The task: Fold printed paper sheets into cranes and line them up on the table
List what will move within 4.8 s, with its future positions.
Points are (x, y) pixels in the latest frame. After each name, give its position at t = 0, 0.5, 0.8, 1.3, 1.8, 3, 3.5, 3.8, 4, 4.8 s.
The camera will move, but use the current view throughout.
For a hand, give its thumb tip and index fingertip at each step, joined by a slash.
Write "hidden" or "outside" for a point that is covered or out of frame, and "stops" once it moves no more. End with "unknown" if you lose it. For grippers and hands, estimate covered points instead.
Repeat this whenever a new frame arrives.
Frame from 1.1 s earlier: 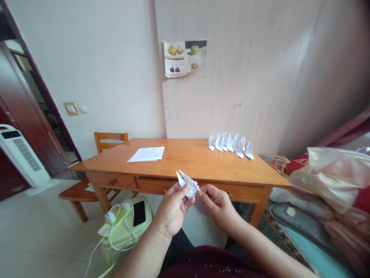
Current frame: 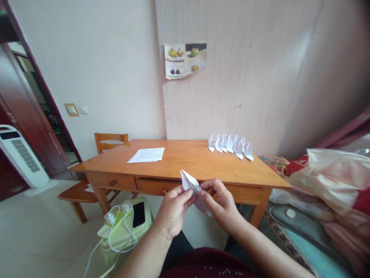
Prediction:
right hand: (202, 192)/(202, 191) (203, 197)/(198, 200) (197, 200)/(196, 195) (199, 197)/(198, 197) (197, 200)/(197, 198) (196, 202)/(200, 200) (197, 205)/(201, 199) (198, 201)/(200, 197) (201, 197)/(199, 198) (201, 194)/(202, 198)

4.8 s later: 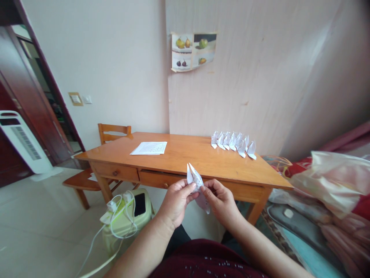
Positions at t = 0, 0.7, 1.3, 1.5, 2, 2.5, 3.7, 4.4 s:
partly folded white paper crane: (198, 188) (196, 190) (195, 192) (194, 193) (195, 194) (195, 198) (196, 183) (204, 166)
left hand: (198, 184)/(199, 182) (199, 186)/(200, 184) (198, 186)/(197, 185) (197, 185)/(197, 185) (199, 187)/(199, 187) (199, 189)/(200, 188) (204, 174)/(202, 178) (210, 166)/(212, 162)
right hand: (203, 188)/(203, 192) (198, 185)/(199, 188) (197, 185)/(197, 189) (197, 186)/(197, 188) (196, 184)/(196, 187) (197, 184)/(197, 188) (198, 167)/(200, 170) (216, 163)/(218, 165)

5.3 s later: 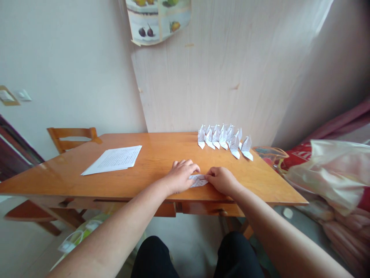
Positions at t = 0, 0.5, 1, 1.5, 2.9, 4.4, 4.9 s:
partly folded white paper crane: (194, 181) (196, 182) (191, 182) (188, 183) (185, 174) (197, 179) (194, 181)
left hand: (193, 180)/(199, 175) (193, 180)/(197, 180) (188, 185)/(191, 179) (187, 177)/(187, 180) (176, 165)/(175, 166) (189, 180)/(194, 181) (188, 181)/(190, 186)
right hand: (208, 177)/(208, 180) (211, 171)/(207, 170) (201, 184)/(197, 181) (202, 183)/(197, 181) (197, 175)/(198, 177) (208, 183)/(207, 186) (205, 184)/(201, 184)

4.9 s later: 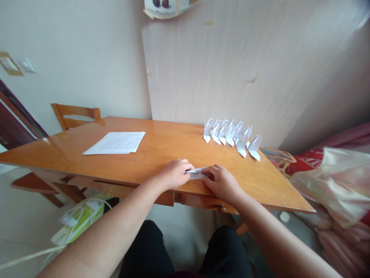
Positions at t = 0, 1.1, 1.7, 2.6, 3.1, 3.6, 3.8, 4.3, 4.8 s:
left hand: (190, 174)/(192, 179) (183, 176)/(188, 177) (189, 190)/(192, 185) (194, 179)/(192, 184) (193, 179)/(191, 182) (192, 178)/(190, 182) stops
right hand: (207, 179)/(203, 178) (208, 184)/(205, 186) (208, 184)/(205, 185) (206, 179)/(208, 186) (206, 178)/(208, 184) (206, 177)/(209, 182) (206, 177)/(209, 182) (206, 178)/(209, 179) (211, 178)/(211, 178)

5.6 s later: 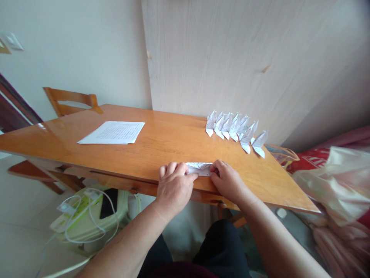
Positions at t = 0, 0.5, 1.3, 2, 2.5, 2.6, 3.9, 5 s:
partly folded white paper crane: (199, 168) (197, 169) (199, 168) (197, 167) (197, 169) (197, 169) (193, 210) (182, 234)
left hand: (193, 179)/(199, 178) (178, 181)/(186, 178) (210, 192)/(205, 177) (208, 194)/(204, 179) (206, 197)/(203, 181) (204, 197)/(202, 182) (188, 205)/(187, 196) (181, 215)/(187, 210)
right hand: (214, 173)/(213, 174) (214, 174)/(213, 174) (217, 175)/(216, 176) (208, 172)/(206, 173) (208, 178)/(206, 179) (208, 178)/(204, 176) (204, 200)/(202, 207) (190, 226)/(189, 225)

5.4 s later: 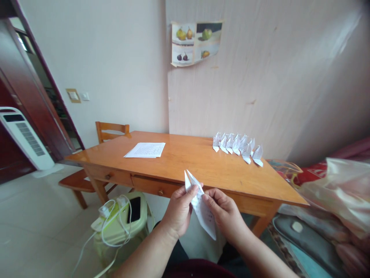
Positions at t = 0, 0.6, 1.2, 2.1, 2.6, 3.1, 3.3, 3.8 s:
partly folded white paper crane: (201, 205) (198, 207) (197, 209) (200, 211) (199, 214) (198, 215) (197, 217) (205, 206)
left hand: (198, 186)/(201, 185) (195, 186)/(198, 184) (195, 186)/(196, 187) (198, 189)/(198, 190) (195, 185)/(194, 187) (192, 183)/(191, 182) (184, 177)/(184, 178) (200, 191)/(206, 188)
right hand: (205, 196)/(204, 203) (203, 199)/(203, 205) (202, 201)/(201, 207) (202, 198)/(202, 207) (201, 202)/(202, 212) (201, 204)/(201, 213) (200, 206)/(201, 215) (212, 196)/(210, 203)

